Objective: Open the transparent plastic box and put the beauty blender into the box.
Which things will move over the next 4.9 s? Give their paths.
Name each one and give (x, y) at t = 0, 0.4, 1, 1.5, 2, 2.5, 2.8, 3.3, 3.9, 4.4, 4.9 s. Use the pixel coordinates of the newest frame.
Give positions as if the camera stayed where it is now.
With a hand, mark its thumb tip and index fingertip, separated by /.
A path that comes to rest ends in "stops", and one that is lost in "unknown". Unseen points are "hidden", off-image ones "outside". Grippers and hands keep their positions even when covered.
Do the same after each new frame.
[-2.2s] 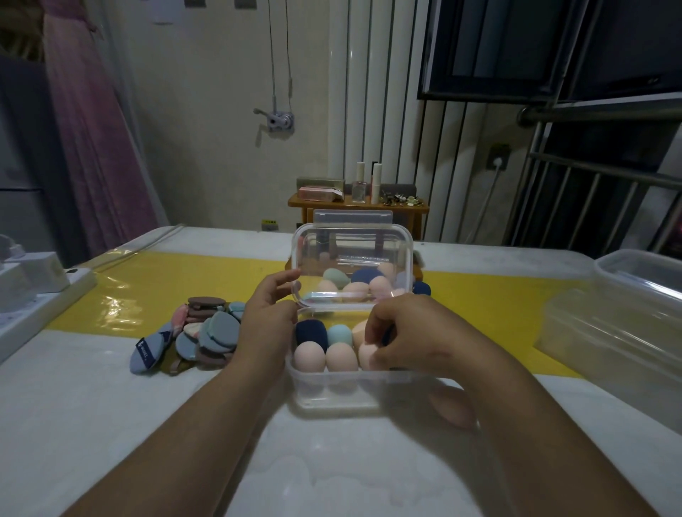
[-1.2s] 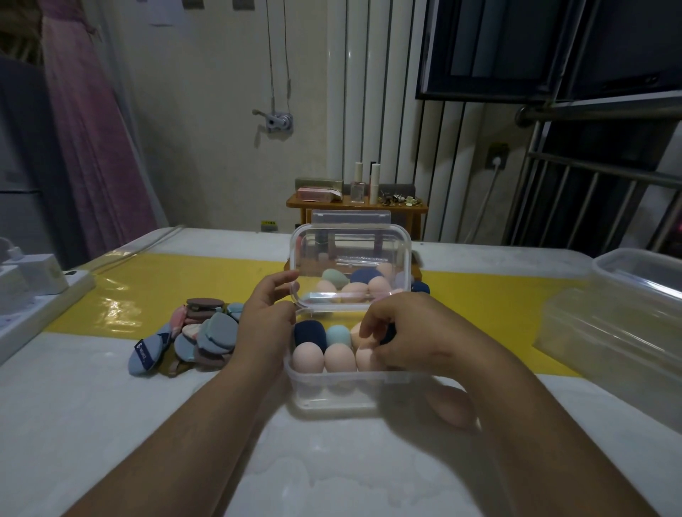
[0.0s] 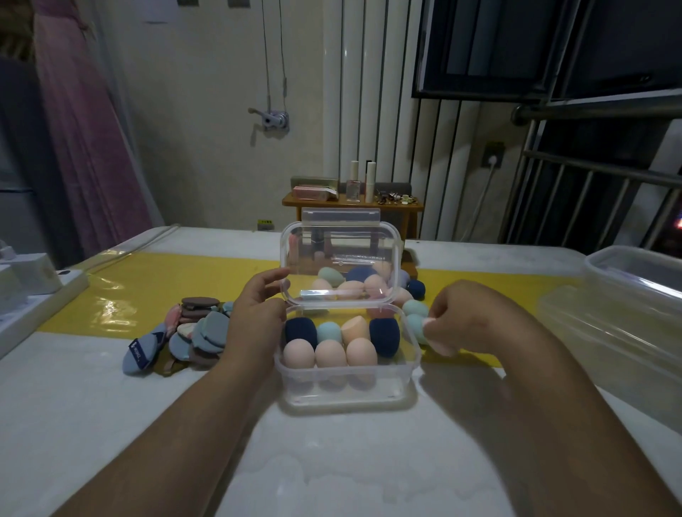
clear plastic box with hinged lid: (346, 355) (346, 354) (345, 355) (346, 355) (346, 355) (346, 354) (347, 356) (361, 363) stops
pale pink beauty blender: (439, 338) (396, 302) (392, 344) (388, 354) (389, 354) (402, 362) stops
pale pink beauty blender: hidden hidden hidden hidden hidden hidden hidden hidden hidden (339, 314) (324, 356)
left hand: (283, 305)/(290, 267) (284, 305)/(291, 268) (284, 305)/(291, 268) (284, 306)/(291, 268) (285, 305)/(292, 268) (284, 303)/(290, 267) (285, 306)/(292, 268) (310, 305)/(310, 269) stops
right hand: (429, 328)/(432, 329) (383, 290)/(386, 285) (395, 342)/(383, 329) (389, 352)/(391, 327) (390, 355)/(385, 337) (407, 318)/(407, 326) (424, 321)/(421, 329) (469, 372)/(463, 354) (476, 324)/(454, 307) (342, 300)/(332, 283) (318, 352)/(314, 348)

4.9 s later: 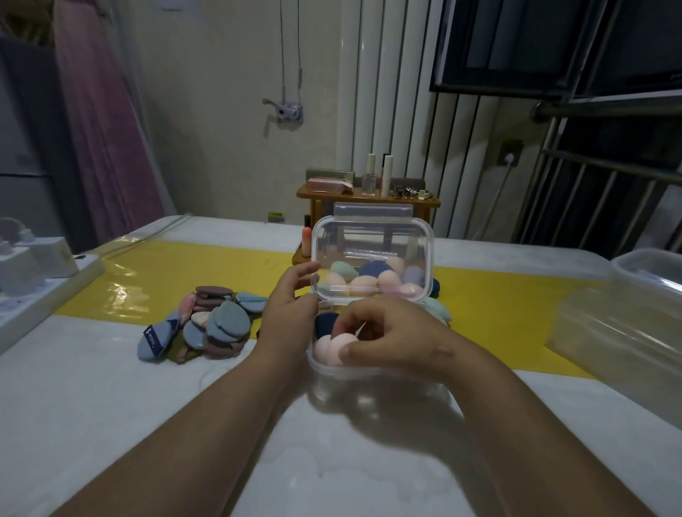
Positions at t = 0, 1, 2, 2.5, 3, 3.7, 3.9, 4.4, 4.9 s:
pale pink beauty blender: (342, 350) (331, 375) (332, 374) (325, 371) stops
light teal beauty blender: (438, 328) (438, 328) (438, 328) (438, 328) (438, 328) (422, 282) (378, 321) (359, 357) (355, 373)
left hand: (323, 299)/(325, 262) (321, 295)/(323, 262) (322, 295)/(322, 261) (318, 301)/(322, 263) (313, 298)/(314, 262) (306, 301)/(312, 262) (306, 300)/(312, 263) (307, 292)/(309, 263) (306, 293)/(310, 263)
right hand: (334, 346)/(330, 342) (334, 359)/(339, 350) (341, 344)/(334, 362) (386, 309)/(362, 321) (455, 300)/(439, 298) (418, 287)/(409, 259) (389, 324)/(370, 308) (359, 352)/(355, 347) (361, 356)/(344, 361)

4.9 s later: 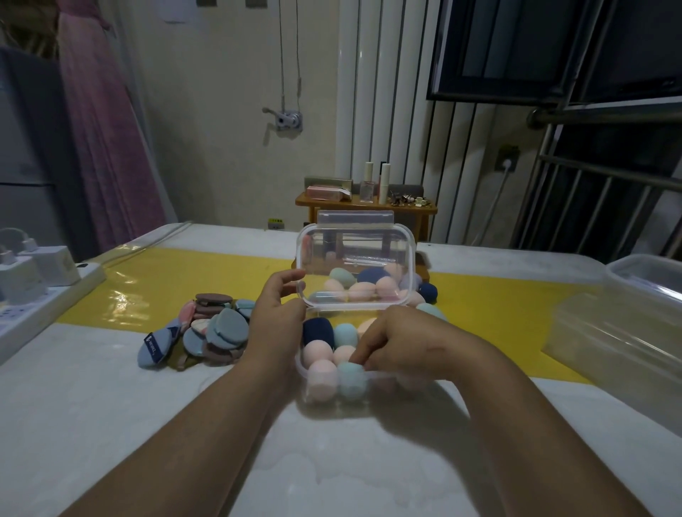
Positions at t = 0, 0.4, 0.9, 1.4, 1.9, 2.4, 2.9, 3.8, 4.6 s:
mint green beauty blender: (430, 312) (430, 312) (430, 312) (429, 314) (428, 315) (427, 294) (366, 344) (371, 361) (378, 376)
left hand: (305, 300)/(309, 271) (306, 299)/(308, 271) (305, 303)/(308, 271) (305, 302)/(308, 270) (292, 310)/(302, 271) (292, 308)/(302, 271) (294, 303)/(300, 271) (299, 295)/(300, 269) (298, 301)/(303, 270)
right hand: (359, 362)/(342, 367) (344, 365)/(352, 369) (345, 346)/(351, 359) (391, 299)/(390, 308) (434, 312)/(429, 291) (415, 289)/(418, 288) (349, 332)/(367, 337) (359, 359)/(373, 355) (373, 359)/(374, 361)

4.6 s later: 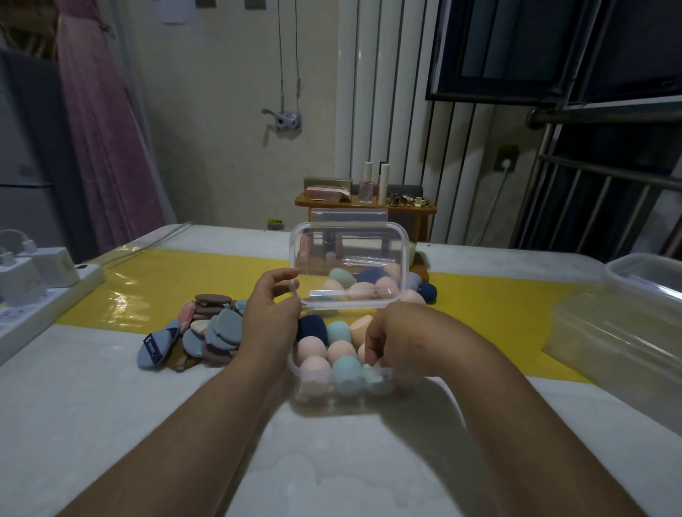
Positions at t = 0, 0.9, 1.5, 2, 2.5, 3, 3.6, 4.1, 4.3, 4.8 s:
pale pink beauty blender: (406, 368) (406, 368) (402, 353) (403, 345) (391, 341) stops
pale pink beauty blender: (410, 298) (410, 298) (410, 298) (410, 298) (410, 298) (423, 307) (410, 295) (398, 345) (399, 352) (400, 358)
right hand: (373, 359)/(373, 361) (398, 333)/(374, 349) (405, 350)/(415, 322) (404, 334)/(407, 325) (432, 311)/(420, 282) (420, 314)/(426, 298) (409, 289)/(413, 291) (396, 335)/(398, 337) (391, 339)/(398, 345) (391, 328)/(392, 325)

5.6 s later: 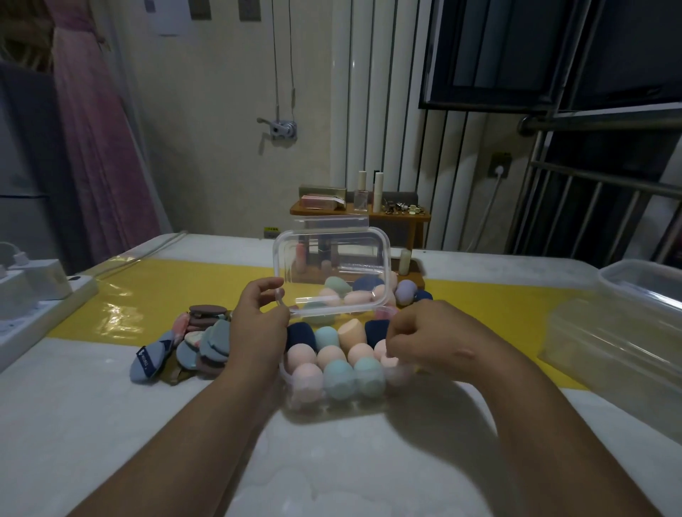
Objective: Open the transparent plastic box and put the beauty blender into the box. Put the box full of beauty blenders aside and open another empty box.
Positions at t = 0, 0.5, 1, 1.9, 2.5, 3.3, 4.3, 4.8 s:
clear plastic box with hinged lid: (344, 359) (345, 360) (348, 358) (360, 340) (357, 339) (356, 342) (385, 324) (499, 254)
pale pink beauty blender: (360, 353) (360, 353) (360, 353) (373, 342) (372, 341) (371, 341) (407, 324) hidden
pale pink beauty blender: (383, 351) (383, 351) (383, 351) (400, 342) hidden hidden (436, 326) hidden
pale pink beauty blender: (307, 382) (307, 382) (307, 382) (318, 362) (316, 363) (313, 365) (349, 341) hidden
light teal beauty blender: (339, 378) (339, 378) (339, 378) (349, 366) (347, 365) (345, 365) (380, 347) hidden
mint green beauty blender: (369, 376) (369, 376) (369, 376) (378, 367) (376, 367) (374, 366) (410, 350) hidden
pale pink beauty blender: (397, 368) (395, 375) (396, 373) (405, 363) (404, 364) (403, 365) (433, 349) hidden
left hand: (287, 311)/(286, 279) (285, 311)/(288, 278) (296, 309)/(287, 274) (311, 318)/(316, 285) (343, 331)/(333, 314) (335, 318)/(328, 312) (334, 290)/(339, 305) (434, 212)/(436, 224)
right hand: (390, 342)/(386, 354) (395, 364)/(403, 364) (400, 310)/(400, 331) (409, 316)/(391, 300) (372, 329)/(379, 299) (371, 344)/(376, 304) (423, 301)/(429, 281) (544, 224)/(548, 214)

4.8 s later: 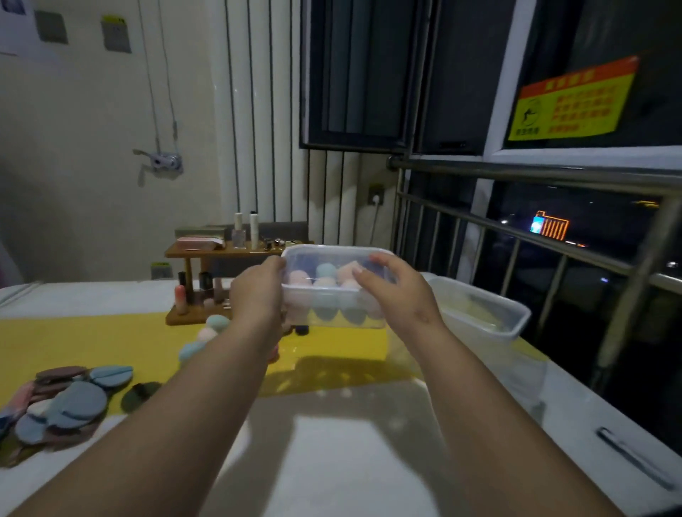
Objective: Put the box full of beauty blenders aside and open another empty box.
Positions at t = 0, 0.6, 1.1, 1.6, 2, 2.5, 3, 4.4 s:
clear plastic box with hinged lid: (335, 287) (458, 274) (483, 275) (452, 301) (443, 308) (452, 314) stops
empty clear plastic box: (472, 320) (472, 320) (449, 302) (355, 289) (346, 295) (297, 318) (232, 372) (207, 364)
left hand: (284, 258)/(288, 266) (389, 251)/(408, 255) (397, 273)/(389, 284) (296, 285)/(291, 295) (285, 286)/(282, 297) (237, 310)/(237, 321) (185, 328)/(192, 343) (213, 357)/(203, 330)
right hand: (355, 264)/(364, 254) (469, 278)/(497, 245) (489, 276)/(522, 250) (453, 302)/(484, 280) (448, 300)/(474, 272) (351, 293)/(352, 278) (294, 331)/(283, 326) (257, 354)/(259, 323)

